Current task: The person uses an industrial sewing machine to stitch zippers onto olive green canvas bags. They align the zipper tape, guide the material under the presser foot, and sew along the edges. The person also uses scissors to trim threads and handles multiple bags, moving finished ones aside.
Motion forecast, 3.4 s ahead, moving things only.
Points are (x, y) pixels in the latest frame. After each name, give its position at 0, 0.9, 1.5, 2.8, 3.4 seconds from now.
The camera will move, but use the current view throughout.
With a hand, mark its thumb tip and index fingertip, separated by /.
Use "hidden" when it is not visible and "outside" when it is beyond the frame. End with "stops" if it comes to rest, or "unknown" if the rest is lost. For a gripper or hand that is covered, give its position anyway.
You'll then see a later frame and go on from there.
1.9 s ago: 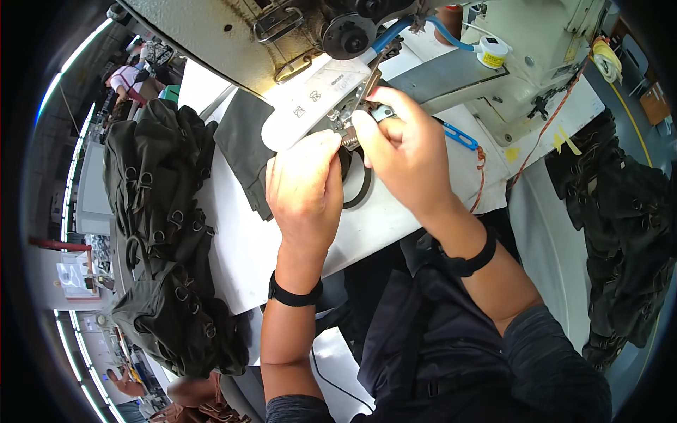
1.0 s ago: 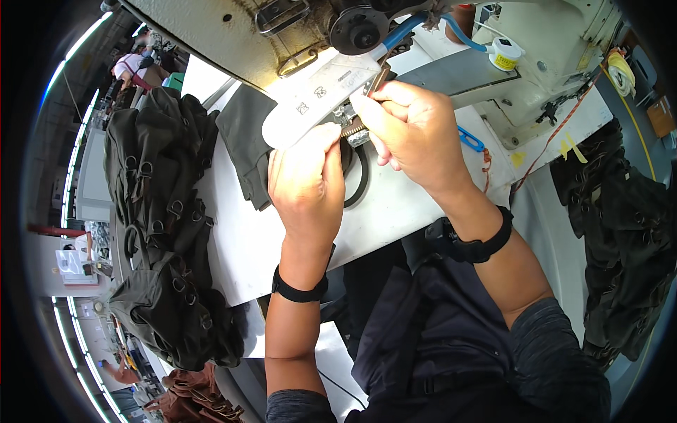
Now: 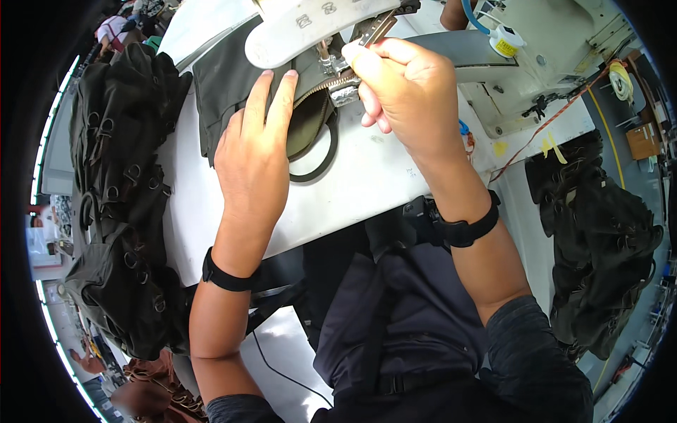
olive green canvas bag with zipper and handles: (259, 100) (269, 170) (287, 198) (291, 200) (304, 208)
left hand: (262, 126)/(293, 75) (297, 83)/(301, 71) (319, 79)/(329, 64) (310, 80)/(324, 71) (318, 81)/(321, 72)

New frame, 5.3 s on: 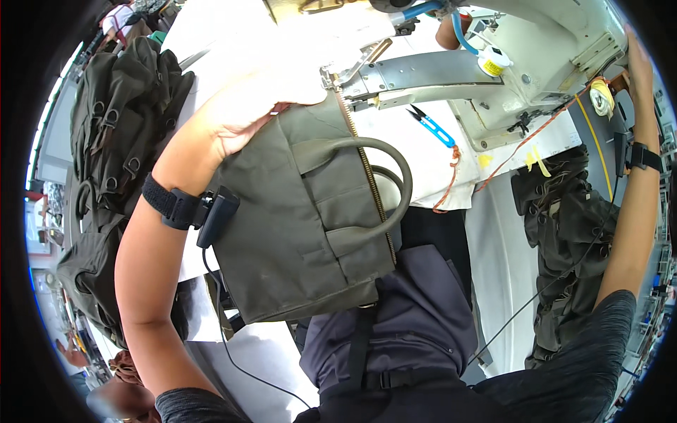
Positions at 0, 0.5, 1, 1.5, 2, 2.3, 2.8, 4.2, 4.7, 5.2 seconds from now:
olive green canvas bag with zipper and handles: (301, 211) (299, 213) (298, 212) (301, 214) (307, 209) (308, 214) (295, 202) (311, 201) (313, 187) (314, 195)
left hand: (317, 86)/(327, 62) (333, 98)/(349, 64) (318, 97)/(320, 100) (311, 95)/(307, 86) (299, 125)/(298, 108) (313, 108)/(307, 110) (300, 82)/(312, 71) (348, 244)/(356, 248) stops

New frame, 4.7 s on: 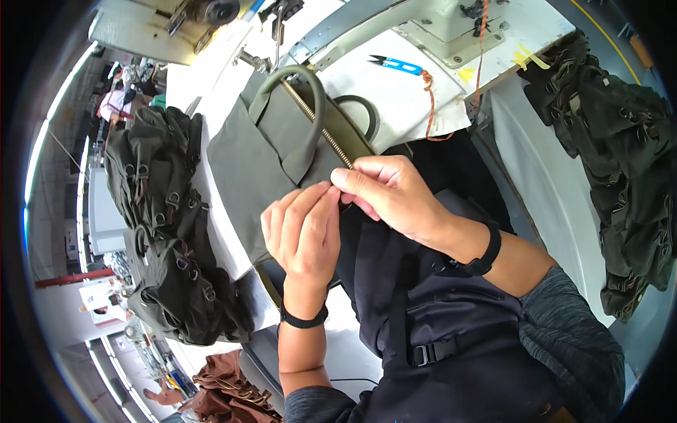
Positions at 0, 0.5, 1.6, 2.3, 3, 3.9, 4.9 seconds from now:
olive green canvas bag with zipper and handles: (280, 153) (284, 159) (274, 148) (265, 135) (255, 126) (237, 116) (230, 120)
left hand: (332, 195)/(334, 190) (331, 193)/(333, 191) (358, 199)/(314, 139) (345, 177)/(302, 129) (321, 150)/(289, 110) (308, 115)/(261, 88) (287, 112)/(279, 98)
right hand: (336, 173)/(345, 203) (330, 171)/(363, 193) (333, 173)/(352, 199) (327, 157)/(347, 179) (309, 129)/(324, 154) (286, 92)/(301, 111) (297, 91)/(293, 102)

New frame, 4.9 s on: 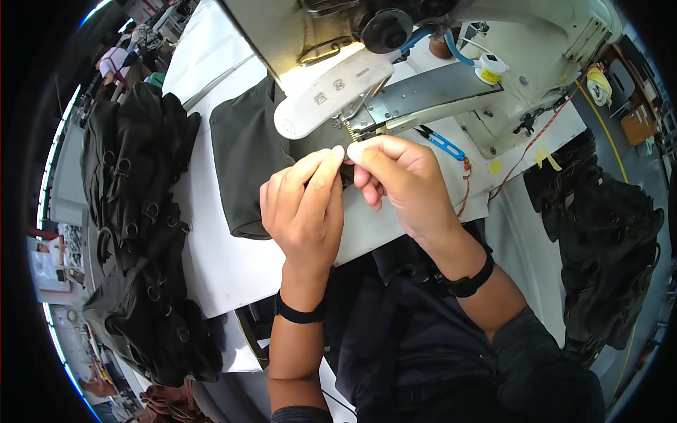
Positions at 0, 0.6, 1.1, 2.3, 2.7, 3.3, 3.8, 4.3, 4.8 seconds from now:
olive green canvas bag with zipper and handles: (264, 153) (255, 146) (261, 149) (271, 153) (292, 153) (300, 168) (284, 158) (309, 232) (338, 240)
left hand: (335, 168)/(338, 152) (327, 151)/(331, 136) (324, 141)/(325, 130) (318, 133)/(322, 126) (314, 133)/(320, 125) (315, 126)/(321, 116) (277, 194)/(273, 160) (318, 148)/(304, 127) (310, 150)/(303, 133)
right hand: (359, 149)/(349, 160) (352, 134)/(344, 152) (357, 101)/(355, 118) (352, 111)/(359, 114) (354, 111)/(358, 117) (357, 107)/(364, 135) (372, 162)/(367, 154) (351, 166)/(343, 170) (371, 156)/(363, 157)

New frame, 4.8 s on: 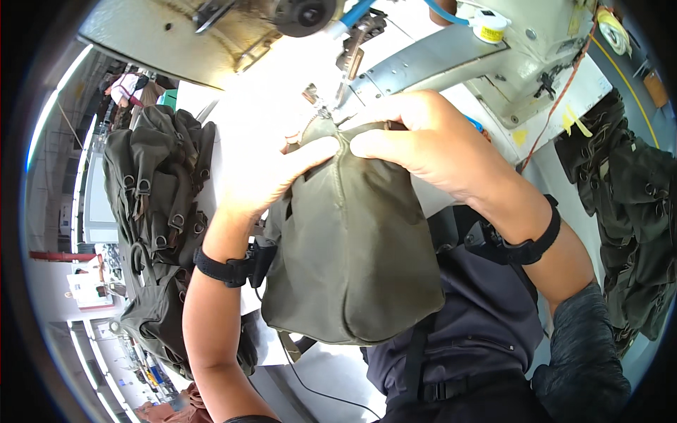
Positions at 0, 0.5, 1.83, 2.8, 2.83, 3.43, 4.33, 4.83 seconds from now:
olive green canvas bag with zipper and handles: (349, 233) (348, 227) (353, 223) (352, 218) stops
left hand: (315, 143)/(304, 128) (335, 146)/(318, 132) (334, 135)/(327, 85) (315, 127)/(298, 99) (317, 125)/(295, 101) (325, 138)/(325, 78) (325, 133)/(330, 67) (320, 132)/(319, 82)
right hand: (366, 142)/(362, 144) (362, 131)/(358, 130) (360, 108)/(361, 103) (350, 106)/(355, 99) (350, 106)/(355, 100) (351, 104)/(353, 96) (353, 101)/(358, 91) (351, 102)/(347, 87)

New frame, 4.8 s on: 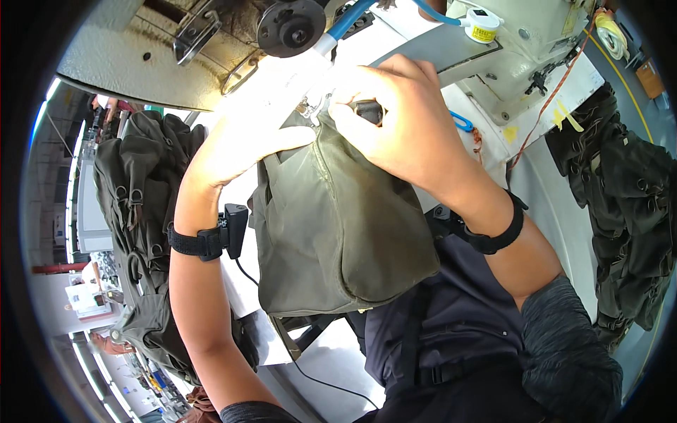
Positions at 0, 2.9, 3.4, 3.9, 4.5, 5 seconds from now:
olive green canvas bag with zipper and handles: (341, 220) (334, 212) (299, 169) (255, 148) (257, 153) (263, 166)
left hand: (309, 137)/(307, 84) (262, 298)/(337, 333) (310, 208)/(282, 170) (293, 166)/(303, 141) (309, 171)/(303, 142) (330, 189)/(324, 172)

